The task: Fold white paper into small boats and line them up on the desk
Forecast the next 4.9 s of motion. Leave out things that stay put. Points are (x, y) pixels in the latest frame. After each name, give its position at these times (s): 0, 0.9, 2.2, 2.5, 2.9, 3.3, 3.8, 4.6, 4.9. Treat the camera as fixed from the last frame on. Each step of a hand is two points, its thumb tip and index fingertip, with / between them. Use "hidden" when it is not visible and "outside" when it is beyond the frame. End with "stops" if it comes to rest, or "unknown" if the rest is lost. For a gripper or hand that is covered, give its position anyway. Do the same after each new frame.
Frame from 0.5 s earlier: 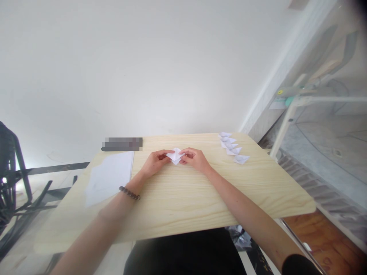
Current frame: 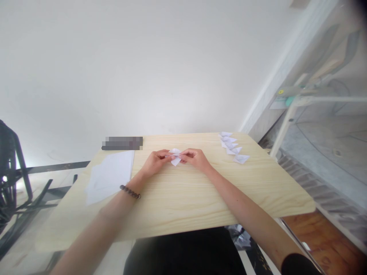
left hand: (174, 158)/(177, 156) (174, 156)/(175, 151) (173, 154)/(175, 156) (174, 156)/(177, 156) (172, 152)/(174, 152) (174, 155)/(174, 153) (174, 155)/(173, 163) (176, 159)/(177, 158) (177, 161)/(177, 159)
right hand: (181, 158)/(179, 156) (180, 156)/(183, 154) (181, 155)/(184, 162) (183, 153)/(185, 160) (181, 156)/(181, 160) (180, 158)/(181, 164) stops

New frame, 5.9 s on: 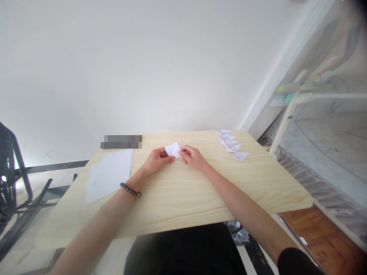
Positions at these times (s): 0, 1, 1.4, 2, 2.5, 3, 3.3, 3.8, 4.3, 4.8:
right hand: (181, 152)/(182, 156) (178, 158)/(180, 164) (179, 156)/(181, 162) (178, 159)/(179, 161) (179, 157)/(181, 161) (179, 157)/(179, 162) (180, 154)/(181, 162) (180, 155)/(182, 162) (180, 154)/(180, 157) (180, 153)/(179, 155)

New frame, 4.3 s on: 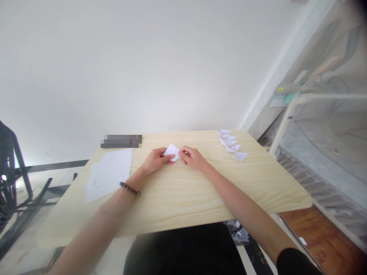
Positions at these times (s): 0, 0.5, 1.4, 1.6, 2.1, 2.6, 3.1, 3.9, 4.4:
left hand: (174, 157)/(175, 155) (173, 154)/(174, 154) (170, 159)/(173, 157) (169, 157)/(173, 153) (171, 155)/(172, 151) (173, 155)/(173, 154) (174, 155)/(173, 155) (175, 154)/(172, 154) (174, 153)/(171, 148)

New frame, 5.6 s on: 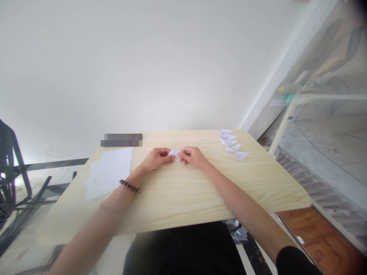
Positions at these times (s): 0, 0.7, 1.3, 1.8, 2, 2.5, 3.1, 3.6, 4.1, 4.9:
white folded paper boat: (174, 153) (173, 154) (173, 157) (174, 161) (174, 161) (175, 160) (175, 151) stops
left hand: (175, 158)/(175, 158) (174, 154)/(174, 158) (173, 154)/(174, 155) (176, 157)/(175, 159) (175, 156)/(177, 158) (176, 155)/(177, 156) (176, 159)/(174, 162) (177, 162)/(176, 161) (176, 160)/(177, 166) (177, 161)/(178, 166)

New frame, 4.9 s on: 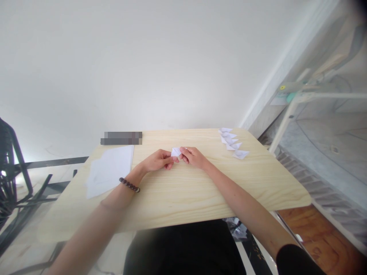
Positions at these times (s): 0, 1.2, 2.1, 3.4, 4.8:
left hand: (177, 159)/(178, 165) (176, 153)/(176, 164) (175, 149)/(178, 155) (175, 153)/(176, 149) (174, 151)/(175, 151)
right hand: (182, 149)/(182, 160) (180, 155)/(177, 156) (178, 154)/(180, 156) (181, 153)/(177, 150) (179, 152)/(179, 154)

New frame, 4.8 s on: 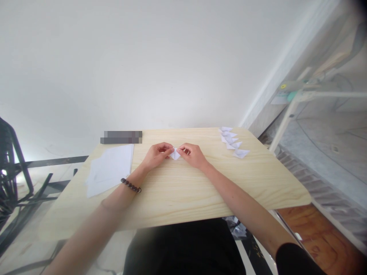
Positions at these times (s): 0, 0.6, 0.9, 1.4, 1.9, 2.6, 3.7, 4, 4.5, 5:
left hand: (174, 150)/(175, 150) (176, 153)/(175, 154) (178, 157)/(178, 154) (178, 157)/(177, 159) (177, 155)/(177, 160) (177, 157)/(175, 158) (176, 155)/(176, 152) (176, 155)/(175, 154) (173, 148)/(175, 149) (175, 150)/(177, 151)

